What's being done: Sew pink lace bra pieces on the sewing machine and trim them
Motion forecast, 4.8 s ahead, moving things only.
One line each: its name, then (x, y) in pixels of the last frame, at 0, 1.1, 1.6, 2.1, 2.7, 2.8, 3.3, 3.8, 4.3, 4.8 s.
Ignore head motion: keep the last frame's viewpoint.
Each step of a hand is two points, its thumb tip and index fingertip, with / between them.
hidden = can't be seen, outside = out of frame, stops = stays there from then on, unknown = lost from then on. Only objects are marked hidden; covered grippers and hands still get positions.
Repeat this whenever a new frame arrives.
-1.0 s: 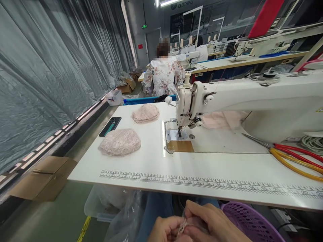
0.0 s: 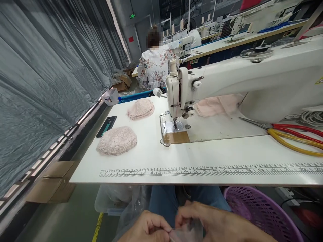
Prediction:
pink lace bra piece: (186, 234) (174, 241) outside outside outside outside outside outside outside outside
left hand: (167, 233)/(174, 239) outside outside outside outside outside outside outside outside outside

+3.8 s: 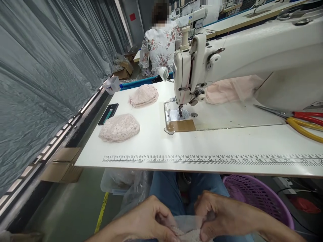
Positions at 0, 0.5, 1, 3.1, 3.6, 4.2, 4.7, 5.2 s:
pink lace bra piece: (188, 231) (183, 225) (180, 224) (185, 225) (189, 227) (162, 188) (174, 209) (179, 212)
left hand: outside/(180, 240) outside/(175, 228) outside/(171, 222) (180, 237)/(184, 226) (180, 237)/(176, 235) (161, 186)/(163, 190) (158, 211)/(167, 206) (178, 215)/(172, 218)

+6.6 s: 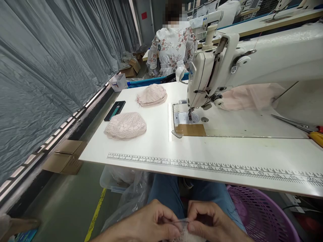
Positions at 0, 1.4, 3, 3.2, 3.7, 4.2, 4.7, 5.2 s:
left hand: (182, 240)/(183, 241) (179, 234)/(180, 233) outside/(182, 239) outside outside/(180, 238) outside/(177, 239) outside/(181, 237) outside
right hand: (185, 226)/(195, 232) (198, 215)/(204, 227) (195, 221)/(204, 230) (194, 222)/(204, 231) outside/(205, 240) (197, 238)/(204, 239) (193, 235)/(200, 238) (194, 240)/(197, 241)

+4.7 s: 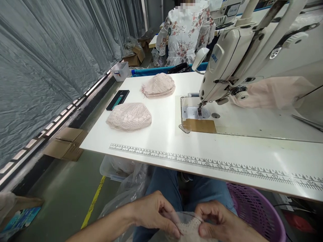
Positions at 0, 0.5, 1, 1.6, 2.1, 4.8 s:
pink lace bra piece: (188, 229) (187, 232) (184, 233) (186, 235) (184, 233) (183, 217)
left hand: (183, 240)/(183, 230) outside/(178, 236) outside/(179, 237) outside/(180, 240) outside/(180, 237) (186, 215)/(175, 204)
right hand: (198, 231)/(202, 233) (198, 237)/(199, 236) (190, 236)/(195, 238) (190, 227)/(194, 238) (189, 232)/(195, 236) (198, 198)/(192, 216)

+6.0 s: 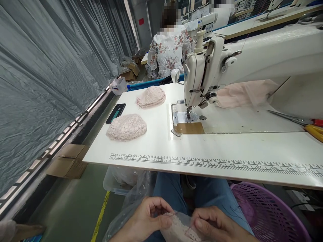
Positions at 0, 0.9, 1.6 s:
pink lace bra piece: (179, 229) (180, 226) (185, 225)
left hand: (175, 220)/(173, 216) (173, 212)/(168, 215) (174, 226)/(174, 235)
right hand: (195, 219)/(200, 241) (199, 239)/outside (189, 209)/(195, 227)

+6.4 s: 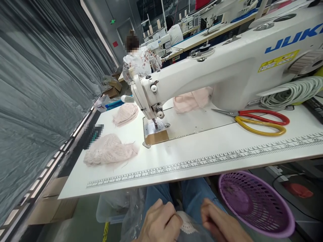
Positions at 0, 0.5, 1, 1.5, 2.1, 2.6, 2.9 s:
pink lace bra piece: (187, 227) (172, 236) (159, 235) (165, 233) (167, 232) (166, 235) (164, 235)
left hand: (175, 220)/(177, 225) (170, 223)/(171, 223) (168, 233)/(163, 230) (164, 241)/(162, 234) (164, 239)/(159, 235) outside/(163, 238) (160, 225)/(149, 238)

